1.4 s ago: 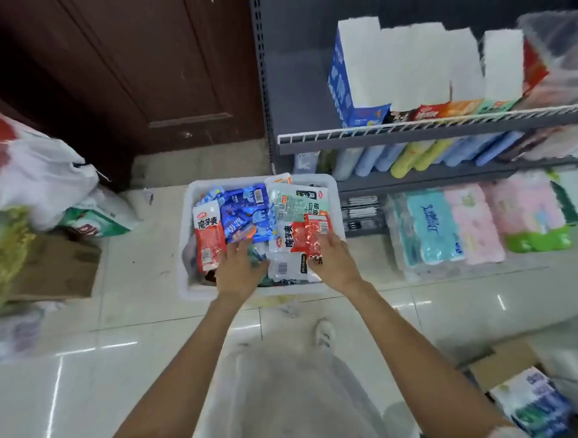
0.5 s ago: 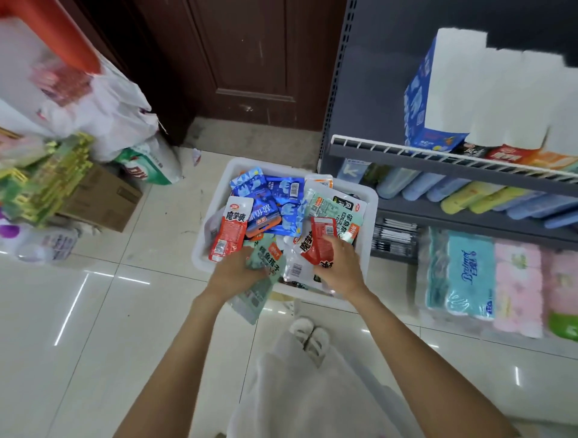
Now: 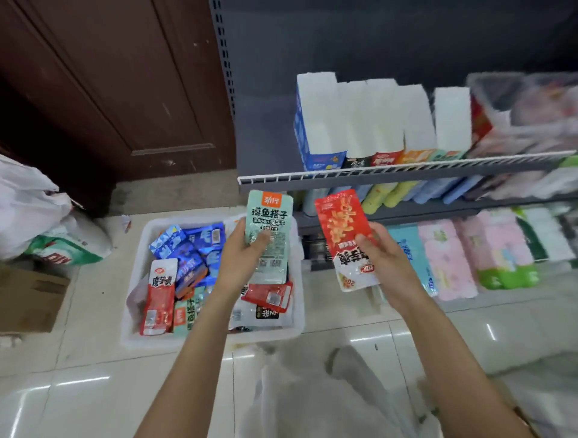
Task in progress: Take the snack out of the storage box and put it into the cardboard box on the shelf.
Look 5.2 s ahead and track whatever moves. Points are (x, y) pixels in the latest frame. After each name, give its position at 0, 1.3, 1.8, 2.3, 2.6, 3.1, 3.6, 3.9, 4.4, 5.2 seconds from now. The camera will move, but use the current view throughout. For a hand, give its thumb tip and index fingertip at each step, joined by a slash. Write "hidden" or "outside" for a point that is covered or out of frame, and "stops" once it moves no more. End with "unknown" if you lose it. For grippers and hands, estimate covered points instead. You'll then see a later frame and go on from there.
mint green snack packet: (269, 236) (365, 107) (366, 110) (477, 107) (439, 157) (461, 143) stops
red and white snack packet: (348, 239) (440, 88) (393, 143) stops
blue snack pouch with orange top: hidden hidden hidden hidden hidden hidden hidden hidden (194, 250) (213, 235)
blue snack pouch with orange top: hidden hidden hidden hidden hidden hidden hidden hidden (173, 247) (221, 220)
left hand: (269, 227)/(269, 216) (376, 98)/(377, 91) (380, 101)/(382, 90) (476, 128)/(484, 91) (437, 145)/(436, 125) (452, 133)/(451, 119) (305, 223)/(294, 218) (196, 293)/(180, 283) (186, 276)/(161, 266) (178, 267)/(165, 257)
right hand: (353, 235)/(351, 226) (470, 82)/(467, 75) (408, 167)/(391, 147) (517, 90)/(514, 86) (479, 142)/(464, 130) (490, 129)/(479, 113) (363, 212)/(351, 213) (265, 258)/(252, 238) (193, 262)/(210, 226) (244, 241)/(249, 211)

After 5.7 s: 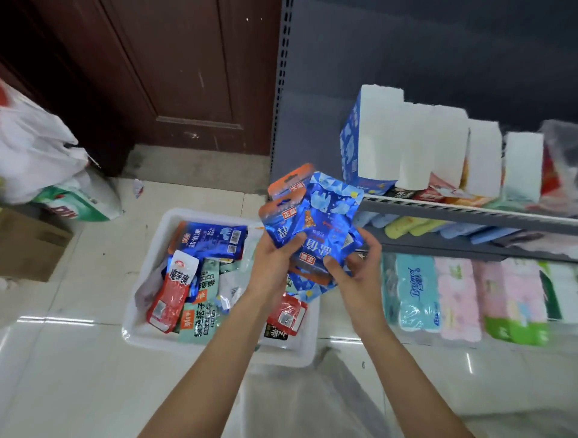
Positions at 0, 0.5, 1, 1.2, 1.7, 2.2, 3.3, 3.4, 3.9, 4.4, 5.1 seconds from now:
blue snack pouch with orange top: (325, 226) (431, 227) (496, 146) (441, 114) (388, 161) (384, 174) stops
blue snack pouch with orange top: (303, 230) (400, 257) (355, 181) (334, 166) (326, 155) (311, 153) (368, 100) (379, 116) (379, 173) stops
blue snack pouch with orange top: (303, 203) (408, 240) (386, 142) (360, 128) (348, 115) (333, 110) (461, 96) (466, 102) (455, 116) (394, 97) (381, 165)
left hand: (305, 236)/(304, 221) (417, 233)/(417, 221) (370, 153)/(372, 152) (343, 138)/(345, 138) (332, 124)/(329, 125) (318, 123)/(316, 125) (378, 85)/(382, 86) (387, 101)/(387, 97) (403, 165)/(396, 159) (400, 80)/(391, 60) (377, 136)/(369, 156)
right hand: (324, 258)/(349, 231) (434, 253)/(429, 205) (486, 152)/(485, 137) (438, 124)/(437, 109) (396, 155)/(397, 148) (393, 174)/(387, 166) (467, 103)/(462, 96) (474, 108)/(467, 102) (477, 113)/(474, 108) (410, 118)/(418, 75) (393, 159)/(384, 152)

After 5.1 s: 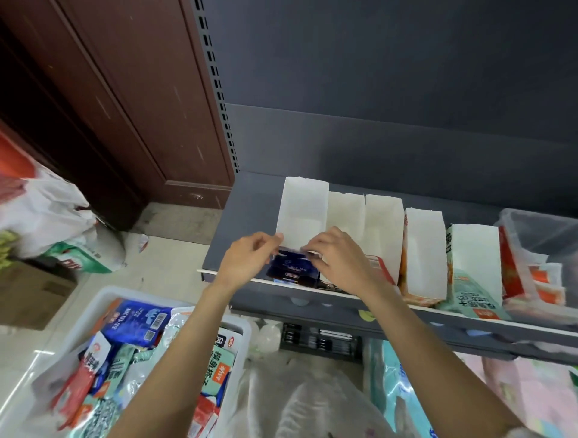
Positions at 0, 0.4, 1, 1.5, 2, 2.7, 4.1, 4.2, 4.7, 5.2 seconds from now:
mint green snack packet: hidden hidden (185, 358) (185, 360) (190, 337) (204, 366) (505, 291) (493, 286) (468, 272) (481, 292)
white and black seaweed packet: hidden hidden hidden hidden (177, 320) (183, 332) (466, 286) (466, 280) (450, 268) (452, 268)
white and black seaweed packet: hidden hidden hidden hidden hidden (170, 328) (432, 270) (432, 264) (419, 253) (417, 256)
left hand: (279, 233)/(278, 250) (244, 264)/(248, 257) (85, 413)/(75, 399) (138, 392)/(116, 362) (129, 381)/(111, 353) (181, 353)/(190, 328) (446, 277)/(443, 263) (447, 271)/(441, 256) (435, 259)/(428, 244) (439, 257)/(431, 246)
right hand: (308, 253)/(301, 244) (332, 265)/(318, 255) (182, 384)/(194, 334) (179, 387)/(202, 340) (184, 348)/(199, 330) (190, 357)/(231, 330) (516, 282)/(508, 266) (508, 296)/(496, 278) (493, 307)/(487, 288) (482, 310)/(483, 257)

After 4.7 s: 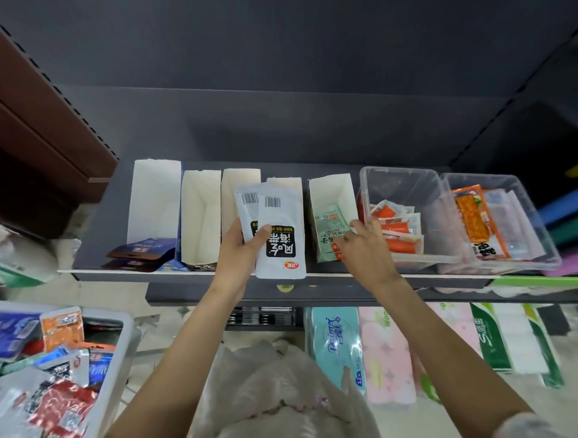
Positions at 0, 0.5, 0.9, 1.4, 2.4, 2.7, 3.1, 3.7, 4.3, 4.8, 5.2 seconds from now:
mint green snack packet: (331, 233) (331, 250) stops
white and black seaweed packet: (281, 233) (289, 232) (327, 214) (300, 224) (248, 199) (260, 191) (236, 165) (200, 251) (202, 256) stops
white and black seaweed packet: (253, 222) (255, 226) (237, 221) (179, 223) (170, 206) (181, 213) (191, 231) (178, 265) hidden hidden hidden
red and white snack packet: (56, 406) (56, 406) (56, 406) (56, 406) (56, 406) (56, 406) (56, 406) (56, 406) (56, 406) (55, 409) (61, 391)
left hand: (266, 226)/(265, 212) (272, 224)/(271, 214) (230, 219)/(235, 205) (181, 213)/(173, 196) (166, 192)/(160, 201) (162, 195)/(167, 199) (177, 225)/(175, 227) (166, 268)/(163, 259) outside/(4, 371) (29, 436)/(13, 367) (27, 414)/(21, 366)
right hand: (353, 263)/(349, 246) (313, 269)/(303, 218) (330, 212)/(328, 202) (308, 210)/(317, 202) (244, 185)/(254, 174) (261, 178)/(269, 165) (233, 161)/(236, 152) (193, 242)/(183, 234) (93, 340)/(86, 332) (47, 411)/(71, 356) (43, 402)/(73, 353)

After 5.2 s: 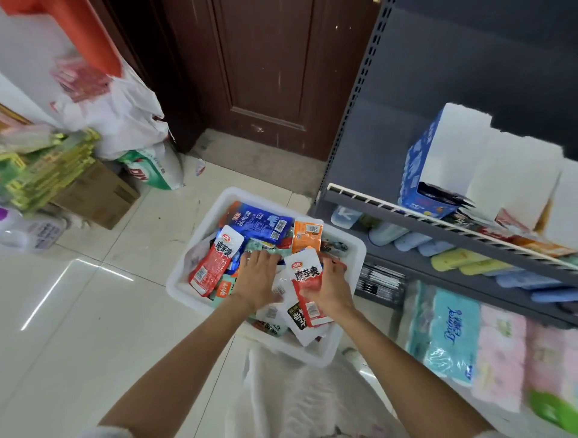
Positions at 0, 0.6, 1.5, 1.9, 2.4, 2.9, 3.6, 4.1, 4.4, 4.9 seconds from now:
red and white snack packet: (310, 286) (369, 258) outside outside (543, 224) hidden hidden (525, 225) stops
white and black seaweed packet: (275, 294) (300, 260) (452, 258) (528, 239) (525, 211) outside outside outside outside outside
white and black seaweed packet: hidden (284, 243) (426, 240) (500, 233) (499, 208) (537, 195) (575, 183) (543, 136) (513, 170) (497, 214)
left hand: (286, 294)/(278, 253) (285, 253)/(285, 245) (430, 248)/(420, 228) (505, 239)/(496, 229) (511, 216)/(485, 202) (563, 197)/(527, 177) outside (542, 149)/(548, 153) (511, 175)/(527, 171) (495, 212)/(501, 196)
right hand: (299, 289)/(318, 259) (371, 255)/(374, 248) outside/(570, 279) outside (542, 243)/(530, 219) outside outside outside outside outside

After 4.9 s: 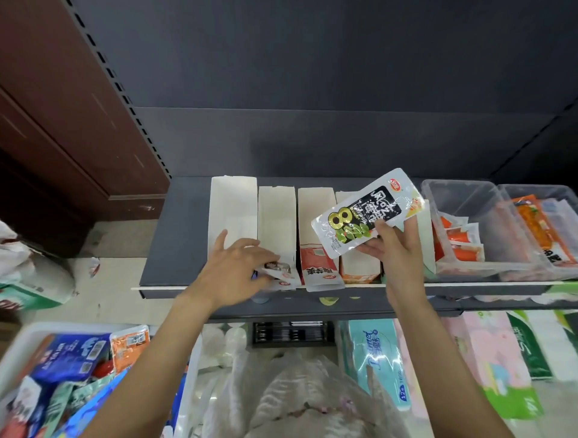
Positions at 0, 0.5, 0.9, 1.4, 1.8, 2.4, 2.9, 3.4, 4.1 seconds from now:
white and black seaweed packet: (368, 212) (285, 225) (280, 264) stops
pair of blue snack pouches: (107, 409) (107, 409) (107, 409) (107, 409) (107, 409) (117, 411) (59, 413) outside outside
blue snack pouch with orange top: (159, 393) (159, 393) (159, 393) (159, 393) (159, 393) (153, 400) (132, 400) (152, 388) outside
left hand: (271, 275)/(281, 252) (275, 290)/(280, 274) (272, 288)/(275, 283) (89, 420)/(94, 417) outside/(64, 416) (112, 422)/(104, 398) (58, 423)/(58, 402) outside outside/(71, 426)
right hand: (377, 219)/(389, 197) (296, 223)/(295, 215) (291, 272)/(285, 258) (219, 387)/(206, 389) outside/(138, 394) (125, 432)/(147, 401) (96, 437)/(133, 391) (153, 407)/(151, 391) outside

